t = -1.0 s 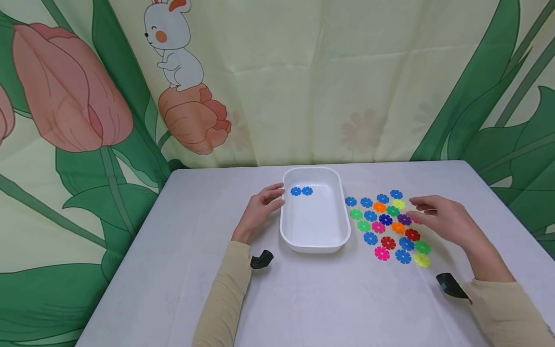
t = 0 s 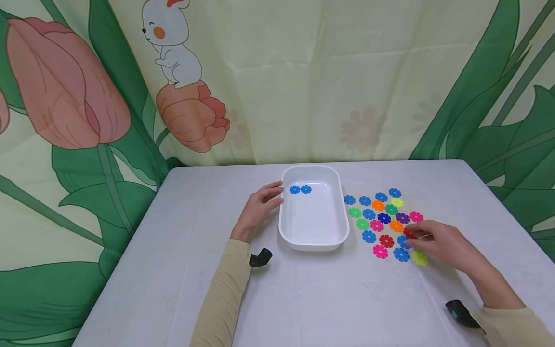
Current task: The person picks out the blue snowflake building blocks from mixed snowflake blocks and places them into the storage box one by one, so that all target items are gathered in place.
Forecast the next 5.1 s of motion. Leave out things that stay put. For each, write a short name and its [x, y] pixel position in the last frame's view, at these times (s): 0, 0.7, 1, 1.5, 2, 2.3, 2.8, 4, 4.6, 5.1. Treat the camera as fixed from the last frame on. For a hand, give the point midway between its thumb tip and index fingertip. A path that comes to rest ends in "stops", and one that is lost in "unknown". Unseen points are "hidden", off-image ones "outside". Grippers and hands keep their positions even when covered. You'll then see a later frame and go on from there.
blue snowflake block: [403, 242] [404, 241] [403, 241] [403, 241] [402, 240] [402, 241] [403, 242] [404, 233] [389, 210] [376, 194]
right hand: [410, 241] [406, 245] [405, 244] [408, 245] [404, 245] [404, 247] [403, 248] [402, 239] [389, 214] [376, 197]

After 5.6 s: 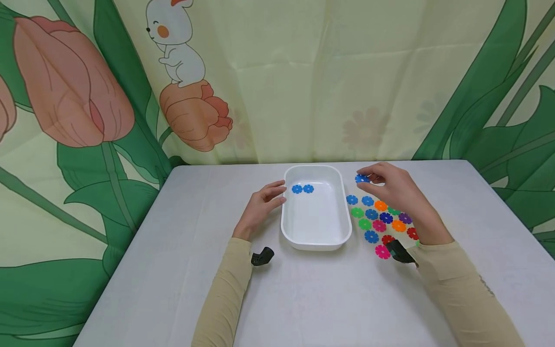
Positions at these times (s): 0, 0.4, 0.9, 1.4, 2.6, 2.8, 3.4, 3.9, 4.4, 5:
blue snowflake block: [362, 178] [345, 172] [325, 166] [316, 169] [311, 182] [310, 182] [314, 184] [316, 185] stops
right hand: [362, 180] [345, 174] [325, 168] [316, 170] [313, 183] [312, 184] [317, 187] [320, 188] stops

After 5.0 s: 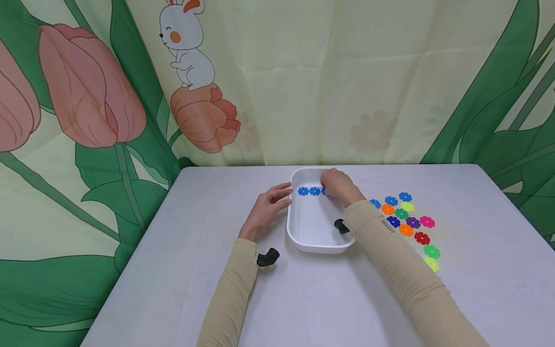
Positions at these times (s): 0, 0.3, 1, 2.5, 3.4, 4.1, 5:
right hand: [329, 190] [324, 186] [345, 171] [414, 257] [409, 264] stops

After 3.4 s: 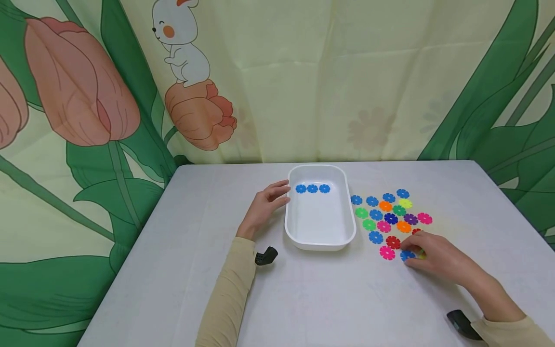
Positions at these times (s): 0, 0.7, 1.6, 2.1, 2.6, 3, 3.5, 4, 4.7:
blue snowflake block: [408, 254] [408, 257] [407, 257] [406, 257] [408, 258] [409, 258] [400, 231] [371, 197] [338, 177]
right hand: [407, 261] [409, 264] [408, 264] [406, 266] [406, 266] [406, 267] [399, 238] [372, 200] [338, 179]

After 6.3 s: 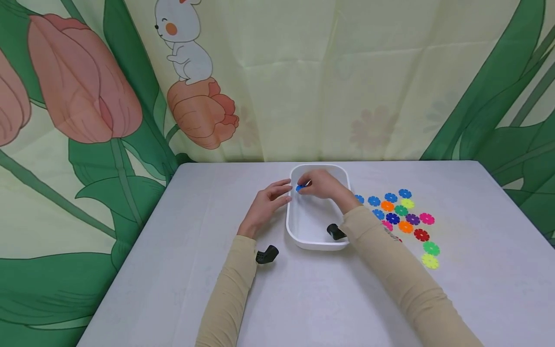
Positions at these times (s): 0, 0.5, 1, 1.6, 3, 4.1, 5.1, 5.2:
right hand: [302, 190] [304, 197] [304, 199] [306, 199] [305, 198] [305, 191] [366, 190] [371, 196]

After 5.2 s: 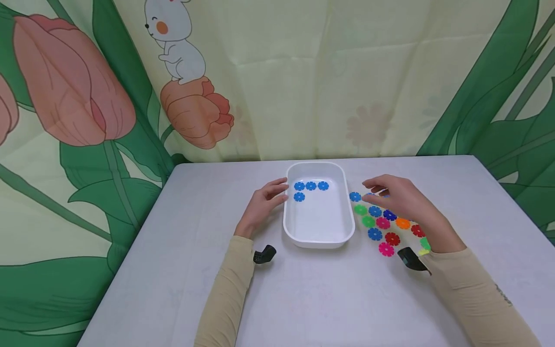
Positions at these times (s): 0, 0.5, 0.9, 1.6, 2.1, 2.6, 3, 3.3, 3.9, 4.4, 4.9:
right hand: [367, 193] [379, 221] [381, 229] [374, 238] [373, 240] [370, 241] [370, 242] [370, 244] [369, 242] [367, 244] [372, 239]

